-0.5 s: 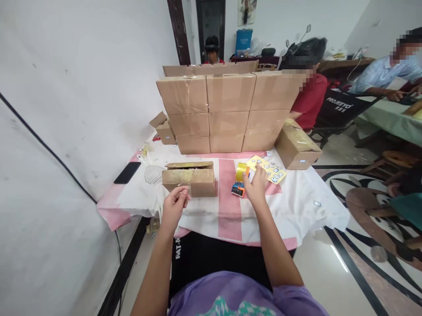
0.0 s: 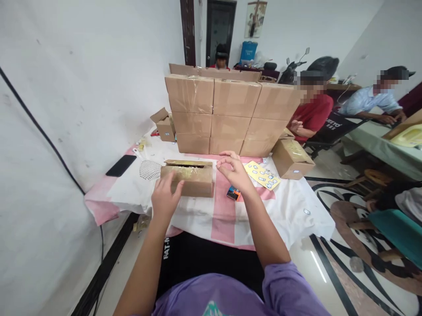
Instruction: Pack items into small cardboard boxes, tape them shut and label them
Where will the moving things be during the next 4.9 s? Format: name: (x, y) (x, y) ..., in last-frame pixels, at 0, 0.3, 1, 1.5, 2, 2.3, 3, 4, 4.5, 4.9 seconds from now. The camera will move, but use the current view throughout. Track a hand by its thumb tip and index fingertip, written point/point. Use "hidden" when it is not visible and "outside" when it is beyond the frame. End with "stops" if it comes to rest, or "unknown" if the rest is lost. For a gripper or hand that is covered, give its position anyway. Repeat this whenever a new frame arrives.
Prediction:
small white label with blue border: hidden hidden hidden (265, 160) (254, 167) (212, 182) (210, 182) (209, 187) (212, 184) (209, 184)
left hand: (184, 180)/(174, 170) (196, 179)/(191, 160) (201, 182)/(201, 172) (205, 184)/(198, 175) (203, 184)/(198, 175) (195, 189)/(194, 177) stops
right hand: (217, 165)/(216, 168) (201, 162)/(201, 164) (283, 177)/(279, 176) (263, 162)/(264, 162) (251, 165)/(253, 167) (214, 185)/(212, 186) (205, 193)/(209, 180) (210, 191)/(208, 185) (213, 185)/(212, 187) (206, 201)/(208, 184)

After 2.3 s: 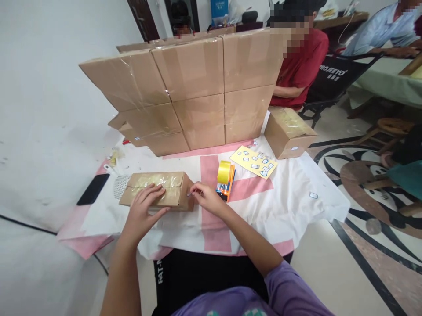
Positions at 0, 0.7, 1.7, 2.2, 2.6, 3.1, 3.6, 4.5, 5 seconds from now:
small taped cardboard box: (157, 191) (159, 189) (160, 190) (160, 189) (159, 189) (159, 189) (161, 188) (208, 194) (310, 147)
right hand: (193, 194)/(191, 196) (184, 205)/(188, 187) (190, 201)/(187, 194) (193, 193)/(191, 197) (189, 214)/(186, 194) (189, 208)/(194, 181) (183, 215)/(187, 187) (212, 240)/(241, 187) (299, 160)/(348, 151)

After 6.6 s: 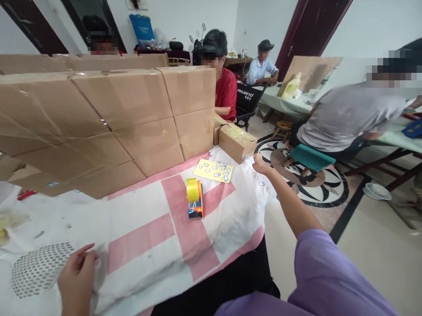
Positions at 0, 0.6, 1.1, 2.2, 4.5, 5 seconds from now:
small cardboard box with taped flaps: (12, 171) hidden hidden hidden hidden (130, 205)
left hand: (96, 253)/(93, 246) (130, 229)/(128, 227) (247, 177)/(246, 179) (245, 176)/(244, 178) unknown
right hand: (250, 163)/(252, 159) (251, 161)/(250, 168) (263, 169)/(247, 175) (248, 174)/(246, 174) (120, 267)/(115, 211) (137, 220)/(141, 202)

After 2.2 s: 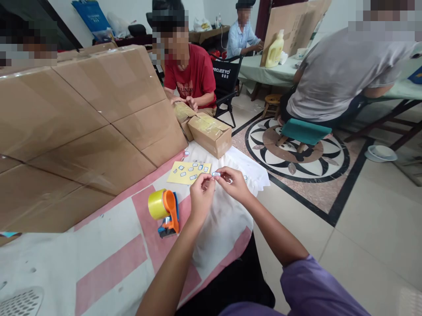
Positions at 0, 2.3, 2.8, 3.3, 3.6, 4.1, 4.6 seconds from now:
small cardboard box with taped flaps: hidden hidden (72, 241) (13, 264) outside outside outside
red food packet: outside outside outside outside outside hidden (33, 315)
right hand: (215, 177)/(215, 176) outside/(52, 259) (101, 251)/(106, 229) (78, 253)/(85, 213) (49, 273)/(37, 255) (71, 289)/(71, 291) (61, 304)/(56, 304)

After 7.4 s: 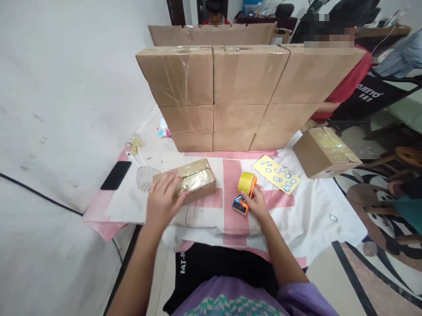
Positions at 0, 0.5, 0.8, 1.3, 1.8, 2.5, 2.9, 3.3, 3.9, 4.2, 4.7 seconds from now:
small cardboard box with taped flaps: (188, 183) (185, 184) (185, 184) (185, 184) (185, 184) (183, 185) (184, 182) (180, 184) (180, 184) (180, 184) (176, 186)
small white label with blue border: hidden hidden hidden hidden hidden hidden hidden hidden (283, 152) (268, 166) (212, 189)
left hand: (189, 195)/(186, 181) (232, 221)/(233, 232) (221, 217)/(219, 227) (199, 205)/(200, 204) (218, 223)/(221, 223) (190, 197)/(190, 186) (194, 196)/(195, 185) (190, 209)/(192, 202) (191, 220)/(197, 212) (171, 198)/(168, 187) (155, 191)/(156, 182)
right hand: (240, 193)/(240, 190) (257, 192)/(248, 201) unknown

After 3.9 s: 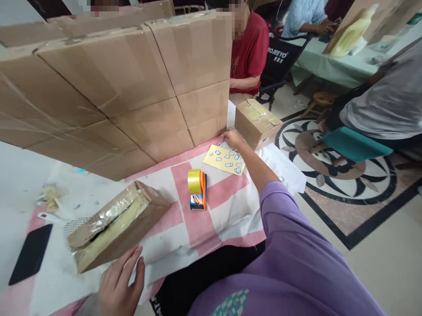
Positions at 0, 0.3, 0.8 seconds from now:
small white label with blue border: (224, 136) (203, 161) (157, 211)
left hand: (140, 261)/(141, 251) (102, 252)/(89, 243) (79, 253)/(77, 241)
right hand: (226, 138)/(222, 138) (202, 160)/(202, 161) (152, 209)/(161, 210)

